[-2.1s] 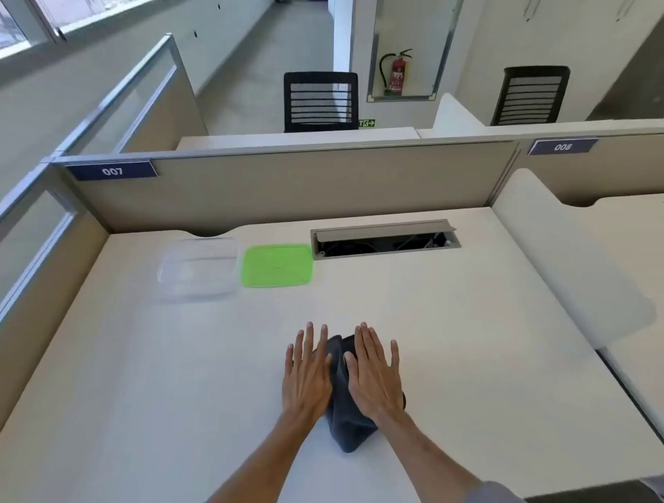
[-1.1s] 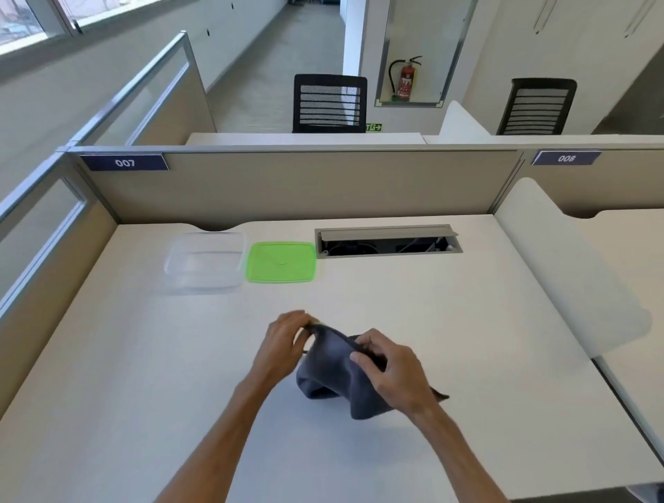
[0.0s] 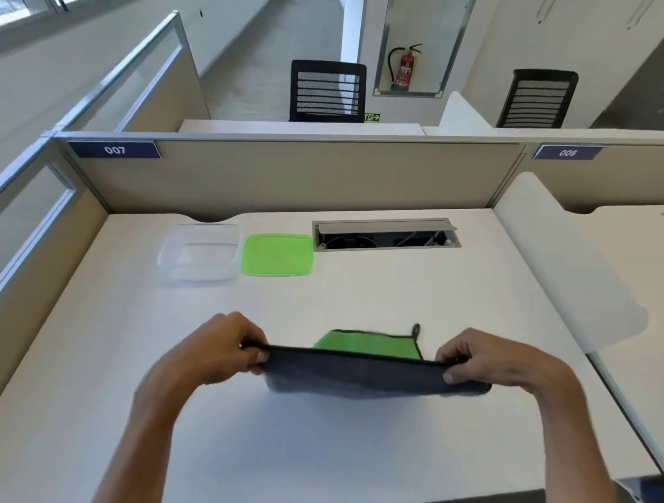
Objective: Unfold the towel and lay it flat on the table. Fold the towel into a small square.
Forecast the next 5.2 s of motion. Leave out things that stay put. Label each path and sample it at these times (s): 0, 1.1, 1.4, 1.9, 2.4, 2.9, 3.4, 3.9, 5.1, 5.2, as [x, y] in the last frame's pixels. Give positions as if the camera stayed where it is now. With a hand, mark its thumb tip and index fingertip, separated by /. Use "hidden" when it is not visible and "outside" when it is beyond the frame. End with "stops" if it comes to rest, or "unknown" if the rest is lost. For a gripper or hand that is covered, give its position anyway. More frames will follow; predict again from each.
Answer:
gray and green towel: [368, 366] [381, 235] [357, 324] [360, 352] [363, 364] [365, 343] [358, 321] stops
left hand: [258, 355]/[260, 365] [280, 219]/[284, 217] [302, 376]/[303, 372] [298, 425]/[295, 425] [294, 446]/[295, 438] [301, 337]/[300, 333] [297, 294]/[295, 296] [296, 288]/[294, 293] [327, 335]/[322, 309] [333, 341]/[330, 315]
right hand: [451, 379]/[448, 385] [482, 227]/[463, 216] [429, 369]/[415, 365] [428, 427]/[414, 415] [435, 440]/[424, 439] [436, 345]/[427, 337] [418, 298]/[414, 294] [417, 296]/[411, 289] [422, 341]/[443, 332] [420, 345]/[440, 346]

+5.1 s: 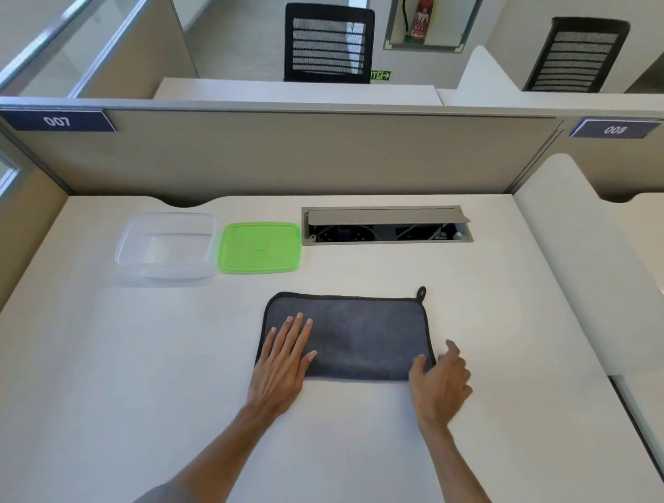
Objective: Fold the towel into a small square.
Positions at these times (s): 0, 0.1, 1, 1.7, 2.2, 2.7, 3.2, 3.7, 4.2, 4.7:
gray and green towel: [348, 337] [348, 337] [334, 340] [304, 334] [304, 335] [307, 337] [307, 337] [307, 341] [307, 345] [287, 356]
left hand: [309, 351]/[305, 320] [315, 359]/[314, 328] [322, 310]/[331, 320] [273, 325]/[272, 313] [273, 332]/[270, 322] [274, 333]/[269, 319] [307, 323]/[323, 298] [319, 318]/[326, 288] [306, 320]/[304, 296] [271, 333]/[260, 323]
right hand: [420, 361]/[444, 350] [417, 364]/[440, 365] [364, 338]/[374, 335] [340, 386]/[335, 342] [337, 387]/[341, 360] [354, 383]/[340, 343] [316, 373]/[324, 336] [323, 366]/[342, 336] [332, 366]/[345, 370] [310, 366]/[322, 361]

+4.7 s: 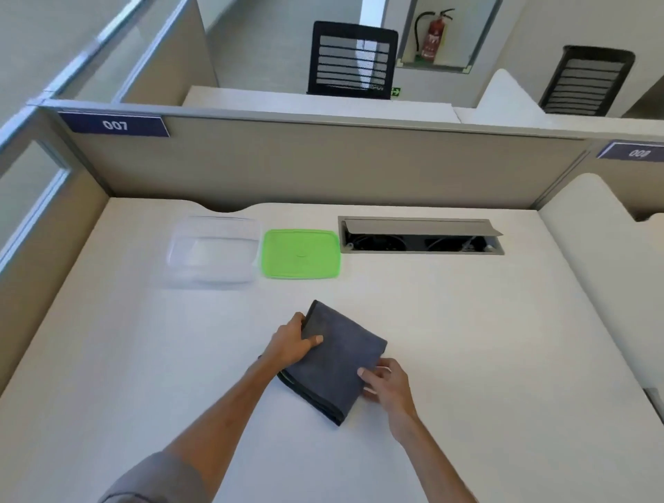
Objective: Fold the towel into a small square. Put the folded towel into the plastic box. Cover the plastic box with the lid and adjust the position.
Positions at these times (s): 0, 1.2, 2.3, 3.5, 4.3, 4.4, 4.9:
gray and green towel: [332, 361] [178, 196] [186, 225] [191, 238] stops
green plastic lid: [301, 254] [301, 254] [301, 254] [301, 254] [299, 252] [299, 255] [302, 276]
left hand: [320, 337]/[306, 328] [164, 210]/[171, 191] [177, 230]/[162, 212] [190, 242]/[197, 228] [238, 262]/[246, 242] [245, 269]/[255, 248] [265, 292]/[276, 265]
right hand: [360, 371]/[369, 366] [241, 211]/[243, 197] [247, 244]/[259, 219] [248, 243]/[241, 243] [291, 279]/[288, 273] [291, 279]/[288, 275] [294, 290]/[288, 287]

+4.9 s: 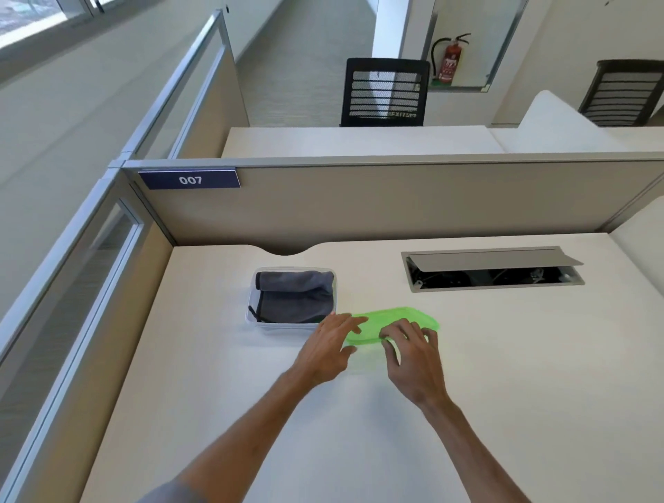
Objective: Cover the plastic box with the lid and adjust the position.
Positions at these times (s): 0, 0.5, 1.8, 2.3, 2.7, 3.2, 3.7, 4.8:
gray and green towel: [295, 297] [295, 297] [295, 297] [288, 292] [288, 291] [288, 296] [287, 300] [282, 303]
green plastic lid: [389, 324] [349, 323] [290, 294] [290, 292] [291, 291] [291, 297] stops
left hand: [355, 345]/[364, 315] [318, 310]/[316, 299] [258, 281]/[249, 275] [257, 264]/[254, 272] [255, 269]/[255, 277] [254, 273]/[255, 277] [260, 304]/[254, 309] [257, 313]/[251, 325]
right hand: [389, 342]/[383, 340] [383, 297]/[387, 271] [335, 287]/[341, 287] [338, 270]/[339, 284] [336, 267]/[339, 278] [340, 269]/[341, 284] [333, 322]/[338, 327] [258, 329]/[255, 341]

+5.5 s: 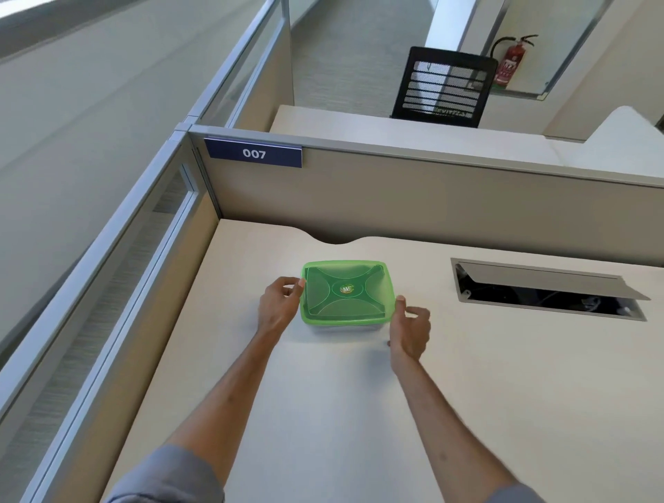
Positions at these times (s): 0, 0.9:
gray and green towel: [347, 296] [361, 297]
green plastic lid: [347, 291] [362, 294]
clear plastic box: [347, 299] [361, 300]
left hand: [301, 280]/[297, 281] [317, 283]/[313, 276]
right hand: [401, 298]/[402, 313] [412, 306]/[412, 320]

